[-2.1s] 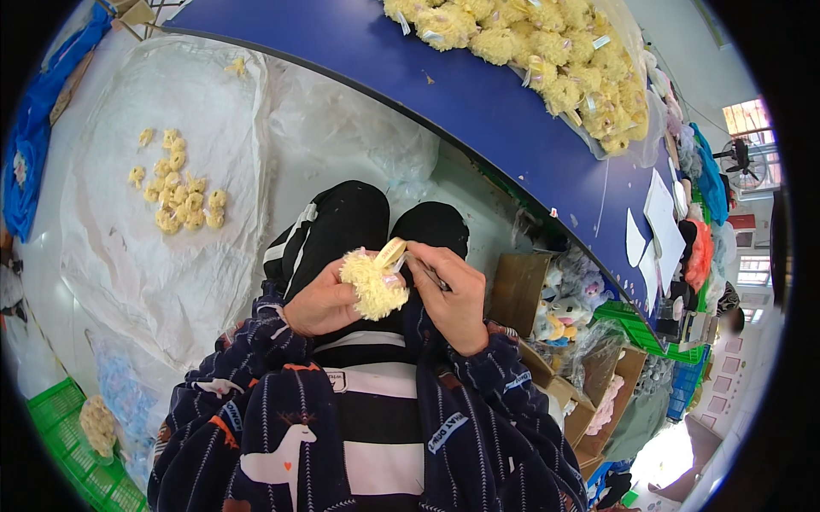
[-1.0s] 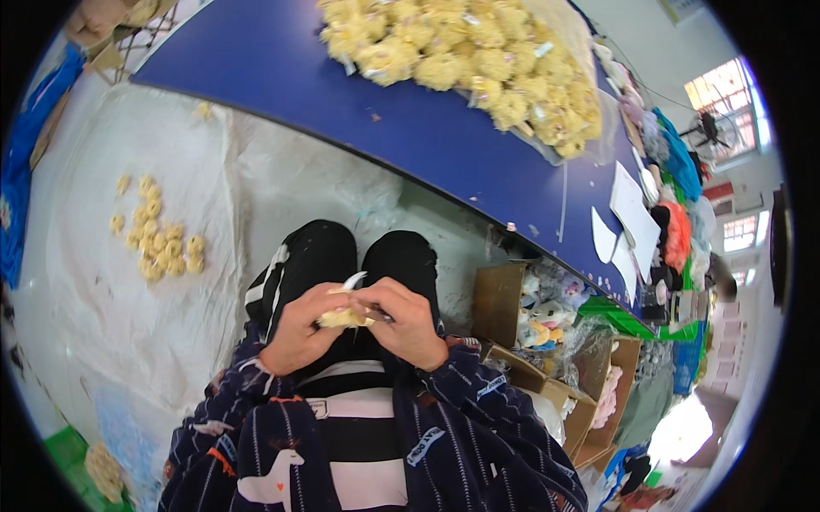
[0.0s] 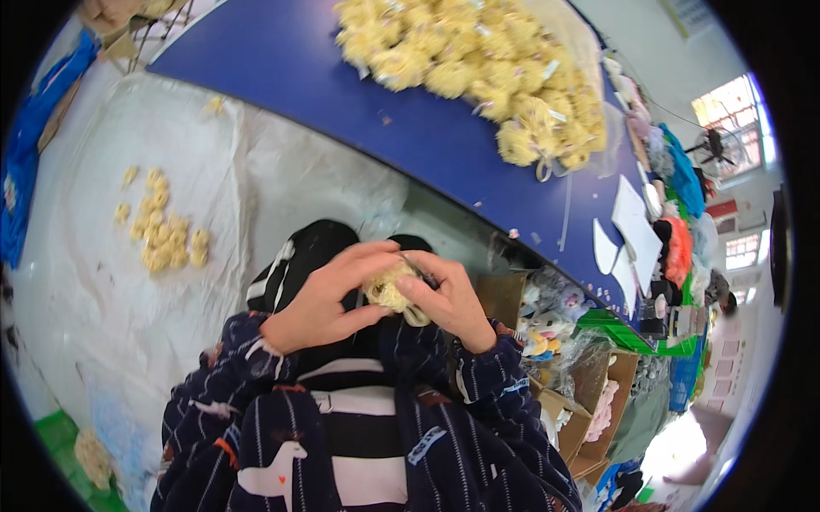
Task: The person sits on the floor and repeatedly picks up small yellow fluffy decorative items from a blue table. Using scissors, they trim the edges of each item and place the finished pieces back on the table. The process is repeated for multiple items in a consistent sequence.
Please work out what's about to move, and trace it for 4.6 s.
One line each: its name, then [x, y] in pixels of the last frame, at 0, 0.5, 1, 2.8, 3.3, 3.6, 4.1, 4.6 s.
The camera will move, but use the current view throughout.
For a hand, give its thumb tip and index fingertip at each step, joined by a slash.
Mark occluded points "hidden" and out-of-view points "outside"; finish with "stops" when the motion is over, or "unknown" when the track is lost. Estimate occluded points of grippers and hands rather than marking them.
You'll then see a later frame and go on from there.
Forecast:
small dark thread snips: [420, 273] [419, 296] [408, 321] [395, 311] [415, 290] [540, 174] [435, 266] [420, 274]
yellow fluffy plush piece: [391, 288] [360, 289] [345, 292] [344, 295] [326, 284] [189, 224] hidden hidden
yellow fluffy plush piece: [518, 145] [518, 145] [518, 145] [518, 145] [518, 145] [515, 166] [381, 273] [362, 275]
left hand: [381, 307]/[394, 255] [369, 318]/[363, 270] [360, 310]/[355, 280] [352, 306]/[351, 281] [334, 290]/[330, 271] [211, 246]/[183, 206] [363, 278]/[375, 246] [341, 293]/[340, 267]
right hand: [400, 280]/[392, 265] [387, 300]/[390, 293] [375, 310]/[378, 304] [370, 312]/[376, 299] [389, 281]/[393, 275] [519, 171]/[549, 161] [402, 273]/[399, 260] [394, 275]/[389, 267]

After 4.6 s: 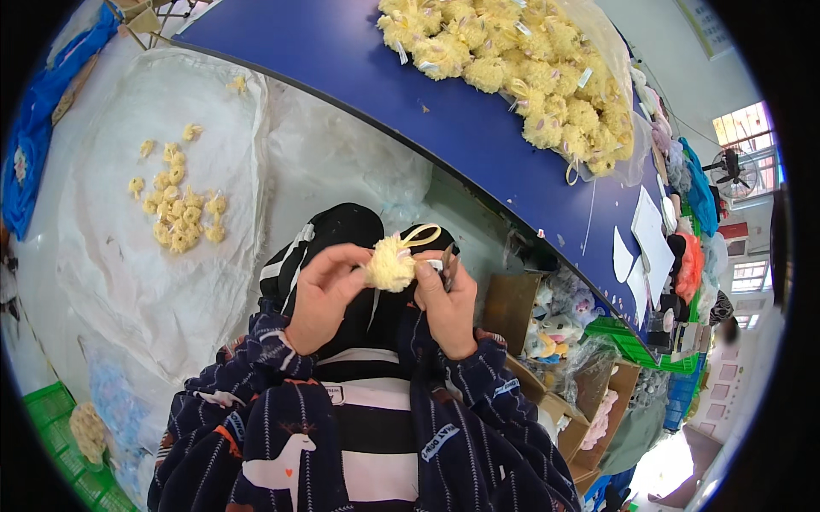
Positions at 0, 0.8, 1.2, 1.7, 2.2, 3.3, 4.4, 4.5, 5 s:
small dark thread snips: [447, 268] [436, 278] [430, 298] [428, 287] [429, 292] [393, 317] [493, 263] [547, 225] [541, 147]
yellow fluffy plush piece: [391, 264] [393, 312] [381, 297] [375, 281] [371, 266] [371, 270] [241, 237] [185, 221] hidden
left hand: [366, 281]/[367, 254] [377, 330]/[390, 313] [375, 310]/[383, 304] [368, 278]/[381, 264] [353, 261]/[375, 252] [362, 269]/[374, 250] [246, 243]/[248, 223] [181, 231]/[162, 201] [356, 273]/[361, 245]
right hand: [421, 266]/[416, 258] [407, 278]/[398, 276] [402, 307]/[397, 290] [403, 281]/[410, 272] [394, 310]/[394, 287] [391, 326]/[392, 300] [466, 249]/[470, 246] [531, 206]/[541, 199] [532, 140]/[539, 135]

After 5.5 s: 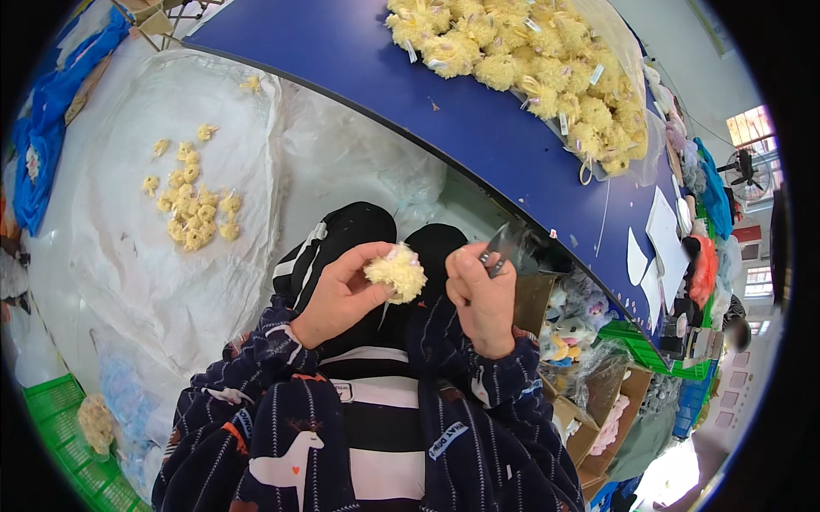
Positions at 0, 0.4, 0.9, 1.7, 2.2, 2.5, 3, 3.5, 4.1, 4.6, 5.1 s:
small dark thread snips: [493, 255] [444, 286] [461, 295] [412, 316] [410, 288] [427, 285] [429, 288] [412, 302] [415, 301] [430, 299] [402, 299]
yellow fluffy plush piece: [396, 274] [390, 272] [385, 270] [389, 269] [385, 268] [386, 271] [386, 284] [381, 294] [380, 292] [364, 278] [361, 282]
left hand: [390, 290]/[396, 248] [384, 290]/[390, 256] [380, 286]/[384, 257] [395, 293]/[387, 246] [392, 296]/[387, 244] [391, 299]/[389, 245] [388, 312]/[392, 264] [366, 282]/[383, 281] [384, 302]/[394, 279] [372, 286]/[368, 264] [371, 285]/[365, 264]
right hand: [461, 254]/[456, 259] [412, 281]/[420, 264] [433, 304]/[434, 309] [381, 317]/[384, 313] [415, 302]/[419, 271] [423, 299]/[430, 271] [397, 306]/[409, 280] [392, 310]/[401, 282] [387, 306]/[403, 296] [403, 305]/[401, 307] [388, 297]/[393, 285]

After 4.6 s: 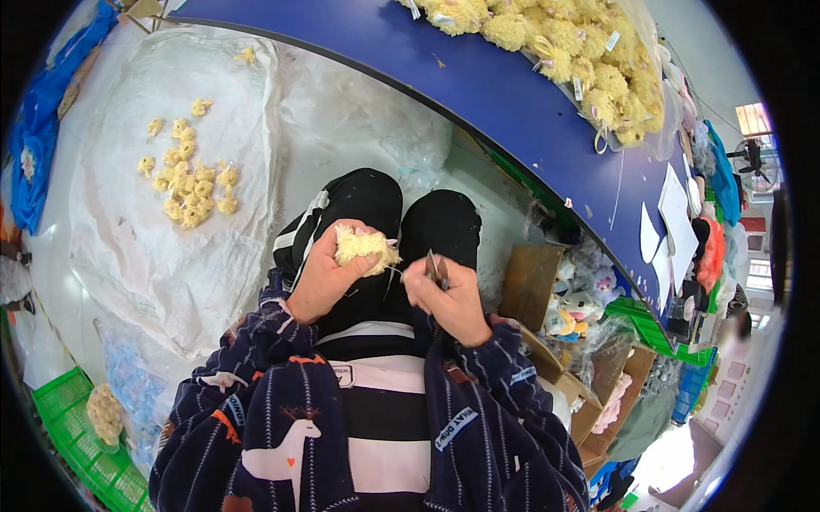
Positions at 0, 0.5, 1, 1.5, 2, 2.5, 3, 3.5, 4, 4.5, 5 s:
small dark thread snips: [437, 271] [407, 271] [425, 275] [382, 266] [374, 269] [426, 256] [413, 264] [400, 265] [452, 253] [596, 146] [497, 230]
yellow fluffy plush piece: [365, 250] [362, 253] [356, 245] [369, 241] [375, 245] [374, 249] [363, 264] [357, 266] [355, 235] hidden hidden
yellow fluffy plush piece: [598, 109] [598, 109] [598, 109] [598, 109] [598, 109] [598, 109] [598, 109] [598, 109] [598, 109] [575, 113] [456, 225]
left hand: [374, 258]/[369, 234] [373, 256]/[367, 234] [355, 236]/[347, 225] [344, 218]/[365, 218] [346, 221]/[372, 225] [374, 247]/[382, 231] [382, 272]/[369, 238] [376, 270]/[375, 254] [361, 249]/[361, 214] [368, 203]/[377, 176] [436, 226]/[448, 198]
right hand: [409, 278]/[406, 280] [391, 270]/[397, 256] [402, 285]/[405, 263] [389, 283]/[389, 248] [385, 285]/[383, 254] [395, 266]/[404, 256] [386, 276]/[391, 265] [377, 283]/[380, 281] [430, 241]/[433, 237] [587, 138]/[592, 132] [477, 225]/[480, 197]

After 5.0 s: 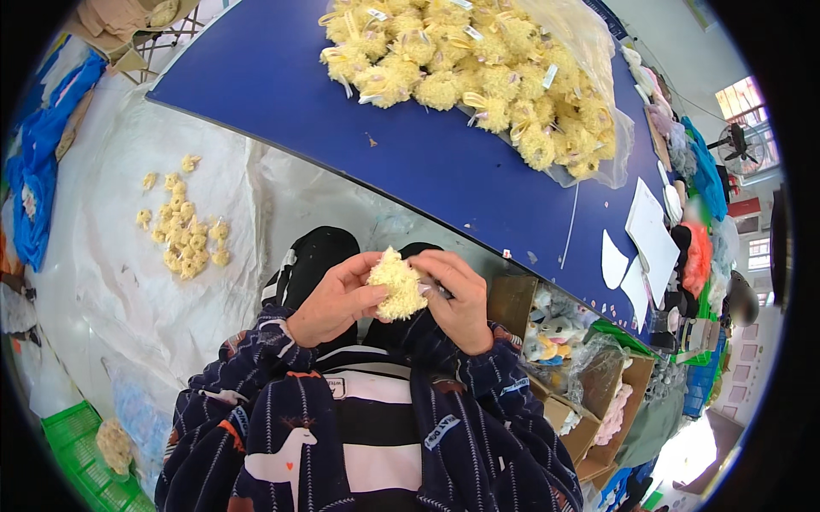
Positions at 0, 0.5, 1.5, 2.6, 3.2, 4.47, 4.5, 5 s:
small dark thread snips: [436, 287] [427, 292] [418, 300] [518, 212] [457, 282] [531, 140] [538, 146] [439, 261]
yellow fluffy plush piece: [396, 287] [384, 276] [368, 284] hidden hidden hidden hidden hidden
yellow fluffy plush piece: [536, 147] [536, 147] [536, 147] [498, 187] [375, 260] hidden hidden hidden
yellow fluffy plush piece: [528, 115] [528, 115] [528, 115] [528, 115] [528, 115] [530, 117] [535, 122] [388, 288]
left hand: [381, 288]/[394, 260] [381, 290]/[386, 257] [359, 296]/[364, 260] [365, 280]/[371, 239] [363, 264]/[378, 238] [215, 233]/[202, 205] [230, 234]/[219, 204] [395, 311]/[399, 260]
right hand: [419, 283]/[416, 261] [397, 291]/[405, 278] [391, 293]/[395, 290] [487, 209]/[513, 176] [424, 295]/[407, 288] [525, 140]/[535, 146] [527, 140]/[536, 147] [424, 282]/[411, 294]

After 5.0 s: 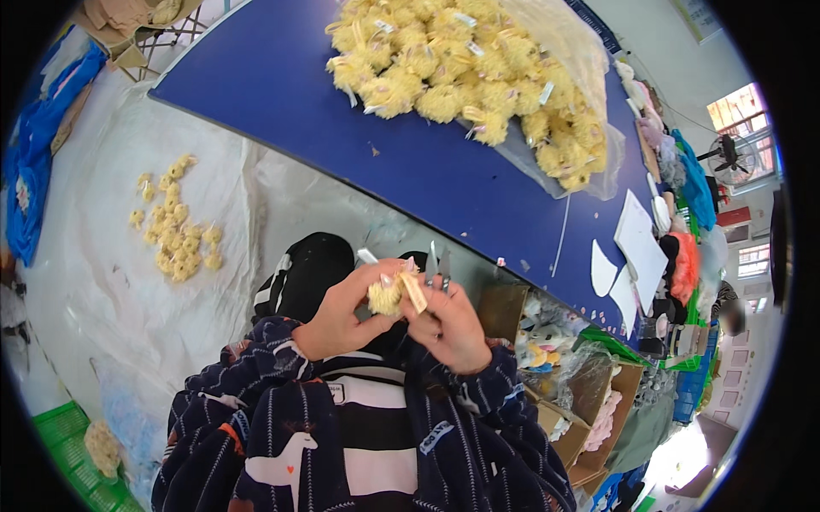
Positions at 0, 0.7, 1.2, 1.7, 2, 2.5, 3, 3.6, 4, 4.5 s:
small dark thread snips: [437, 269] [418, 292] [405, 299] [573, 178] [560, 186] [427, 273] [415, 292] [413, 288] [402, 291] [546, 167]
yellow fluffy plush piece: [389, 293] [380, 278] [373, 277] hidden hidden hidden hidden hidden hidden hidden
yellow fluffy plush piece: [555, 159] [555, 159] [555, 159] [558, 158] [545, 159] [376, 287] [363, 289] [362, 285] [362, 277] hidden
yellow fluffy plush piece: hidden hidden hidden hidden [549, 157] [549, 157] [549, 157] [549, 157] [549, 157] [531, 156]
left hand: [393, 316]/[398, 267] [369, 293]/[378, 265] [354, 281]/[362, 259] [193, 228]/[206, 209] [326, 250]/[333, 239] [374, 301]/[380, 260] [354, 278]/[371, 264] [350, 297]/[355, 269] [352, 283]/[359, 259] [239, 237]/[249, 224]
right hand: [423, 288]/[410, 299] [389, 292]/[404, 280] [387, 294]/[394, 285] [567, 170]/[586, 161] [541, 178]/[560, 162] [402, 281]/[392, 266] [389, 291]/[393, 289] [385, 292]/[386, 296] [393, 284]/[400, 278] [529, 167]/[551, 150]

